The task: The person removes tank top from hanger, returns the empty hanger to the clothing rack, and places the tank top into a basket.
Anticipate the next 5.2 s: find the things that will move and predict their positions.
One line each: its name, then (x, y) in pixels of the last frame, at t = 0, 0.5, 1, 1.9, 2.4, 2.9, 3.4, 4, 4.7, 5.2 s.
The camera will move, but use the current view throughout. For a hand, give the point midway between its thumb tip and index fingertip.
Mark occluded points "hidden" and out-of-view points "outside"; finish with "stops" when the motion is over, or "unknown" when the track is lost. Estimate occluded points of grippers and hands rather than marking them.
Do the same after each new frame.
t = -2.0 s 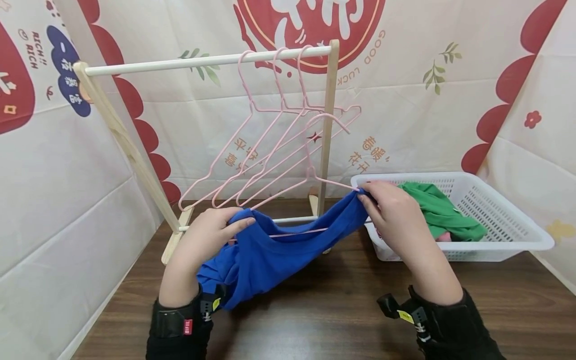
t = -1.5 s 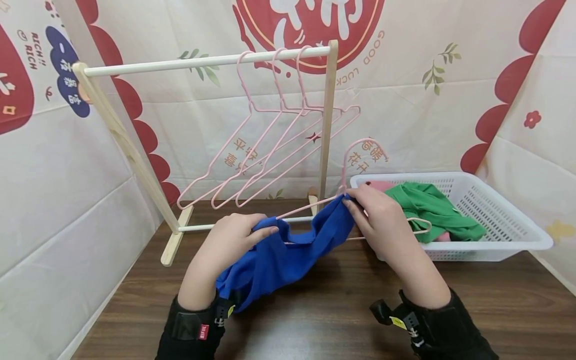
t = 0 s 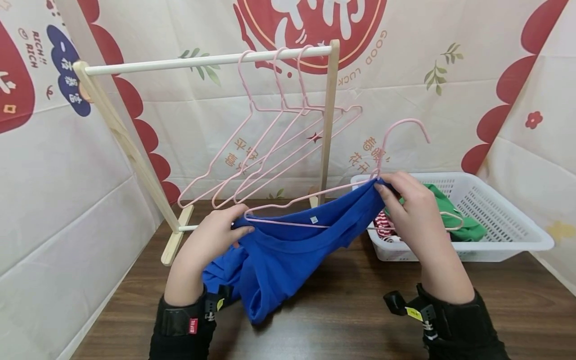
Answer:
blue tank top: (284, 258) (288, 265) (287, 266) (286, 267) (285, 267) (284, 267) (283, 268) (283, 274) stops
pink hanger: (364, 203) (355, 207) (346, 210) (319, 202) (295, 193) (280, 191) (265, 189) (237, 169) (261, 159) (224, 144)
left hand: (263, 226) (270, 224) (266, 222) (229, 212) (203, 210) (188, 212) (169, 213) (145, 208) (167, 197) (140, 197)
right hand: (384, 182) (373, 188) (365, 190) (359, 196) (362, 193) (360, 195) (365, 191) (356, 202) (351, 213) (365, 231)

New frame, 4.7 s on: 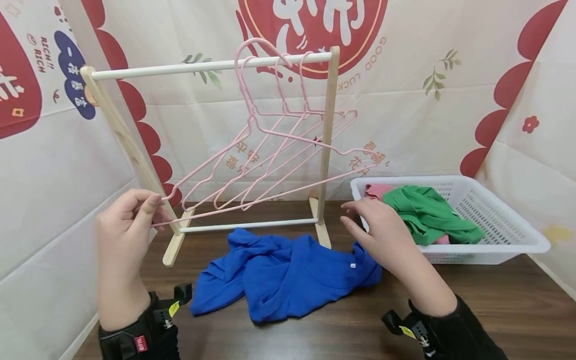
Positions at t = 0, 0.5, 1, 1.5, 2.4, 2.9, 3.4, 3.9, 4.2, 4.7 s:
pink hanger: (263, 162) (227, 147) (171, 146) (142, 153) (203, 145) (222, 142) (237, 145) (247, 149) stops
left hand: (171, 199) (144, 199) (107, 208) (93, 217) (136, 200) (160, 188) (177, 181) (184, 184) (188, 183) (190, 183)
right hand: (350, 215) (365, 233) (365, 240) (364, 244) (350, 256) (345, 256) (341, 255) stops

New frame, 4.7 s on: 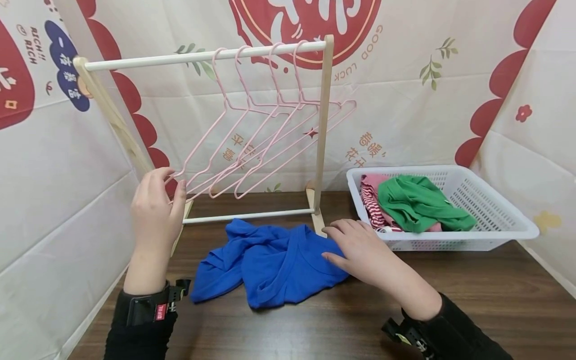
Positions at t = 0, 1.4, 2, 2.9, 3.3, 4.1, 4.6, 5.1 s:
blue tank top: (279, 263) (279, 263) (275, 264) (278, 268) (285, 263) (308, 235) (322, 215) (339, 194)
left hand: (186, 175) (241, 220) (248, 240) (252, 241) (256, 236) (264, 219) (279, 218) (290, 213)
right hand: (332, 243) (288, 266) (280, 267) (295, 268) (304, 254) (323, 213) (339, 192) (362, 166)

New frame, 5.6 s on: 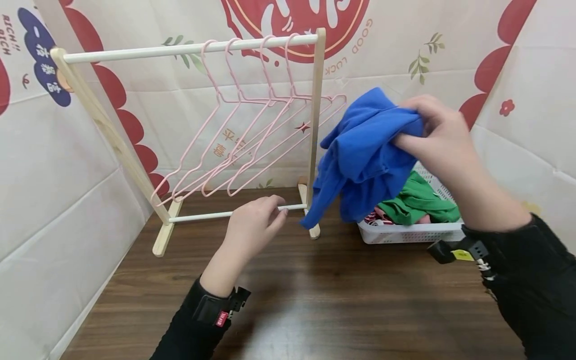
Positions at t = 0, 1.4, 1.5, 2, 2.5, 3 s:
blue tank top: (367, 155) (457, 157) (463, 157) (450, 179) (442, 193) (438, 197)
left hand: (294, 207) (311, 207) (310, 208) (311, 210) (311, 212) (308, 215)

